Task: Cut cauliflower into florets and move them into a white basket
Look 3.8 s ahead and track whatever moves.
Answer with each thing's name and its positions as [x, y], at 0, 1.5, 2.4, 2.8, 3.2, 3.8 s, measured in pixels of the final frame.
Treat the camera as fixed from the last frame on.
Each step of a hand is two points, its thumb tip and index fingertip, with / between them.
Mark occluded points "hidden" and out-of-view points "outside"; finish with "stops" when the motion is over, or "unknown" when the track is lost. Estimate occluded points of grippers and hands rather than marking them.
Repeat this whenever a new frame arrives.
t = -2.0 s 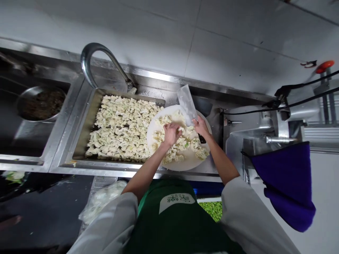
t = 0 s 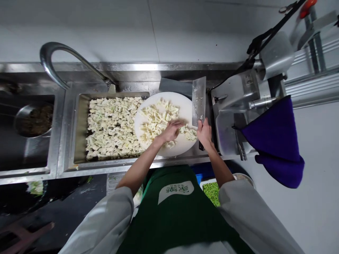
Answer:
steel cleaver: [199, 103] [186, 113] [208, 119] [200, 120] [208, 117] [206, 126]
small cauliflower branch: [188, 132] [180, 127] [193, 136] stops
left hand: [177, 130]/[185, 127] [178, 128]/[181, 125] [187, 133]/[188, 134] [191, 135]/[190, 138] [187, 133]/[192, 132] [188, 139]/[188, 136]
right hand: [200, 122]/[200, 121] [186, 130]/[186, 128] [205, 140]/[204, 139] [198, 140]/[198, 139] [205, 138]/[205, 136] [202, 146]/[201, 145]

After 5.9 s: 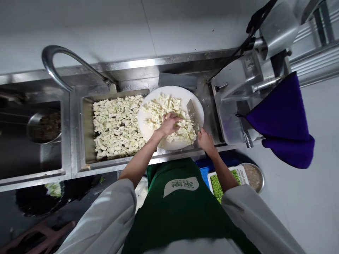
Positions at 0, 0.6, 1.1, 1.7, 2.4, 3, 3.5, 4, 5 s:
steel cleaver: [193, 116] [160, 107] [138, 118] [150, 109] [146, 117] [143, 121] [201, 109] [184, 121] [178, 94]
small pile of chopped cauliflower: [168, 119] [159, 117] [159, 117] [159, 117] [159, 117] [159, 117] [165, 117] [163, 117] [157, 97]
left hand: [178, 127]/[182, 122] [150, 139]/[148, 138] [148, 138]/[148, 137] [150, 140]/[149, 136] [151, 136]/[151, 135] [150, 137]/[151, 137] [173, 137]/[171, 128] [172, 134]/[165, 122] [173, 143]/[177, 139]
right hand: [200, 133]/[198, 133] [172, 131]/[173, 130] [153, 136]/[155, 132] [159, 127]/[162, 125] [158, 135]/[161, 133] [155, 135]/[157, 134] [205, 132]/[207, 131] [184, 143]/[185, 138] [184, 111]/[186, 106]

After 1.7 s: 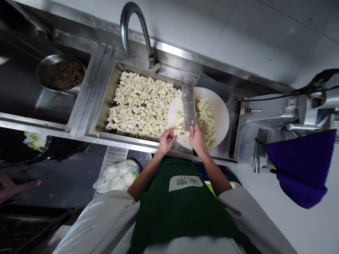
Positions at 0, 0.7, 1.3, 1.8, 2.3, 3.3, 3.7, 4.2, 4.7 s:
steel cleaver: [189, 107] [183, 112] [175, 114] [232, 125] [210, 129] [217, 103] [163, 97] [217, 119] [212, 125]
small pile of chopped cauliflower: [202, 119] [202, 119] [202, 119] [198, 119] [198, 119] [196, 97] hidden hidden hidden
left hand: [176, 134]/[176, 130] [178, 131]/[177, 130] [178, 131]/[176, 131] [193, 139]/[196, 130] [195, 136]/[193, 122] [191, 144]/[196, 141] [131, 114]/[128, 109] [158, 111]/[153, 107] [146, 114]/[146, 110]
right hand: [192, 127]/[192, 125] [188, 133]/[188, 132] [183, 131]/[182, 130] [229, 147]/[229, 146] [204, 149]/[205, 144] [216, 120]/[217, 116] [173, 115]/[173, 112] [212, 135]/[218, 134] [206, 140]/[210, 140]

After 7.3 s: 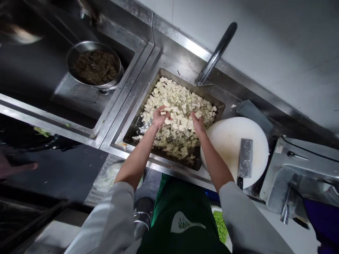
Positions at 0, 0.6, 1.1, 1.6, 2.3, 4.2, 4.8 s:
large batch of cauliflower florets: [177, 117] [174, 117] [174, 113] [175, 115] [175, 116] [170, 125] [167, 128]
left hand: [172, 112]/[166, 108] [158, 123]/[148, 119] [172, 121]/[176, 126] [166, 126]/[161, 121] [170, 128]/[168, 125] [171, 100]/[170, 92] unknown
right hand: [192, 112]/[192, 114] [190, 113]/[198, 107] unknown

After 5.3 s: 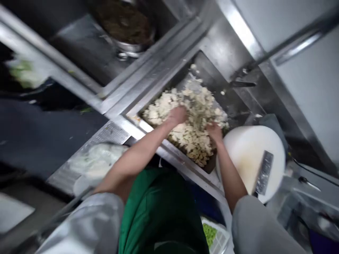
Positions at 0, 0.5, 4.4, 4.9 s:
large batch of cauliflower florets: [186, 119] [199, 113] stops
left hand: [189, 117]/[187, 114] [93, 167]/[97, 160] unknown
right hand: [209, 124]/[211, 124] [146, 124]/[145, 118] unknown

